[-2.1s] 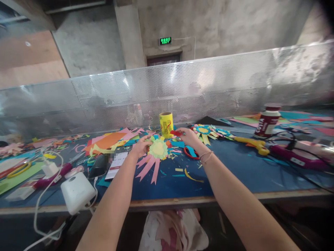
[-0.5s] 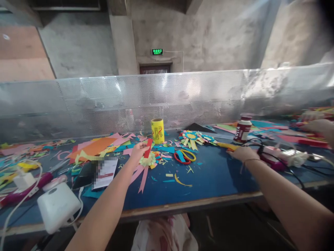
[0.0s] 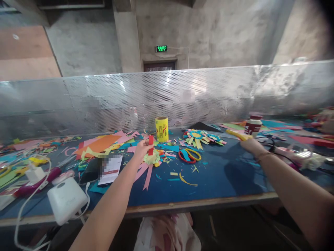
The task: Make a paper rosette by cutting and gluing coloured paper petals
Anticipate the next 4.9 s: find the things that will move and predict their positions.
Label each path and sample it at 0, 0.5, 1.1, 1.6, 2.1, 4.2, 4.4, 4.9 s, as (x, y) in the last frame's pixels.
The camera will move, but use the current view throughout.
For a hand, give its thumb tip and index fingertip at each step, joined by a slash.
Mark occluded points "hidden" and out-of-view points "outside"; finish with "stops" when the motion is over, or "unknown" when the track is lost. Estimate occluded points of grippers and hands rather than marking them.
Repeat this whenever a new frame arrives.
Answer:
red paper strip: (151, 145) (152, 142) (157, 147) (157, 147) (157, 147) (157, 146) (158, 145) (162, 145)
yellow hot glue gun: hidden (232, 113) (177, 134) (176, 134) (176, 134) (212, 149) stops
left hand: (156, 145)/(152, 143) (155, 145)/(151, 146) (157, 150)/(158, 149) (157, 151)/(159, 150) (157, 150)/(159, 150) (159, 146)/(156, 146) (161, 147)/(158, 146) (162, 147)/(162, 146)

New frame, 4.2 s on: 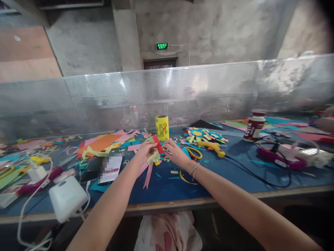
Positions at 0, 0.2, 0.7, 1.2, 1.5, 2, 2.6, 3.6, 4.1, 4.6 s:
red paper strip: (158, 144) (158, 143) (162, 143) (164, 143) (164, 144) stops
left hand: (159, 144)/(156, 144) (161, 145)/(158, 145) (163, 145)/(162, 144) (165, 146)/(164, 144) (165, 146)/(165, 145) (165, 147)/(165, 145) (167, 147)/(164, 148) stops
right hand: (164, 151)/(160, 150) (162, 150)/(160, 151) (163, 144)/(166, 147) (164, 143)/(168, 146) (165, 143)/(168, 145) (165, 143)/(168, 145) (166, 142)/(169, 144) stops

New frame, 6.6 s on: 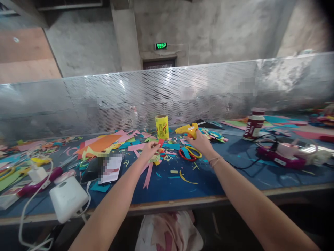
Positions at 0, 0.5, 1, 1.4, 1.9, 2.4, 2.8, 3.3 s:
red paper strip: (161, 142) (163, 144) (163, 143) (162, 143) (159, 141) (155, 138) (155, 137) (151, 136)
yellow hot glue gun: (188, 130) (180, 133) (180, 133) (180, 134) (182, 133) (209, 131) (214, 134) (213, 132)
left hand: (161, 144)/(160, 147) (163, 146)/(162, 149) (163, 146)/(162, 149) (163, 145)/(161, 148) (160, 143)/(159, 145) (157, 141)/(155, 143) (156, 141)/(154, 143) (152, 140)/(151, 141)
right hand: (185, 137)/(191, 135) (181, 139)/(185, 136) (182, 139)/(185, 137) (182, 140)/(185, 137) (182, 138)/(188, 136) (204, 135)/(206, 139) (211, 136)/(211, 140) (212, 134)/(213, 139)

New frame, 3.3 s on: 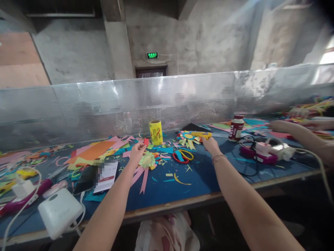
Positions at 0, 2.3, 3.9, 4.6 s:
red paper strip: (146, 142) (145, 127) (136, 133) (139, 135)
yellow hot glue gun: (202, 135) (213, 144) (213, 147) (213, 147)
left hand: (148, 145)/(146, 146) (147, 132)/(144, 132) (136, 137)/(135, 138) (139, 139)/(139, 141)
right hand: (202, 137)/(203, 142) (206, 146)/(209, 141) (176, 137)/(173, 136) (172, 141)/(167, 141)

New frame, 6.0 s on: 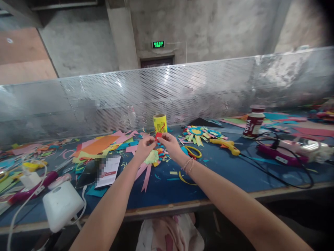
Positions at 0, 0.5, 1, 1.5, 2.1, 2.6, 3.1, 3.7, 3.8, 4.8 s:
red paper strip: (159, 137) (160, 137) (160, 136) (165, 134) (170, 136) (172, 134) (163, 139) (155, 145) (156, 143) (159, 142)
paper rosette with pink tails: (152, 156) (152, 156) (152, 156) (152, 156) (153, 156) (152, 147) (146, 136) (148, 130) (150, 130) (153, 131)
left hand: (158, 142)/(157, 143) (158, 140)/(158, 142) (159, 141)/(159, 143) (153, 141)/(151, 140) (153, 151)/(149, 144) (150, 143)/(145, 142) (142, 136)/(137, 134) (146, 134)/(142, 134) (148, 135)/(144, 133) (151, 135)/(146, 135)
right hand: (157, 138)/(158, 138) (158, 138)/(159, 138) (158, 137)/(160, 138) (163, 133)/(164, 133) (165, 136)/(167, 136) (169, 130)/(171, 131) (161, 137)/(162, 137) (150, 147)/(154, 148) (152, 144)/(155, 145) (154, 143)/(155, 141)

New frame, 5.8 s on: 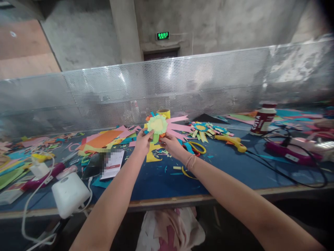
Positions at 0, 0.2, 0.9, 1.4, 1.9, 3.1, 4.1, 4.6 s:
left hand: (155, 130)/(150, 127) (155, 130)/(149, 128) (158, 131)/(152, 130) (159, 131)/(153, 129) (160, 131)/(156, 133) (158, 130)/(154, 129) stops
right hand: (159, 139)/(160, 137) (159, 137)/(159, 136) (162, 133)/(162, 131) (163, 133)/(163, 128) (163, 133)/(164, 126) (161, 135)/(162, 130) (159, 137)/(161, 133) (159, 137)/(159, 132)

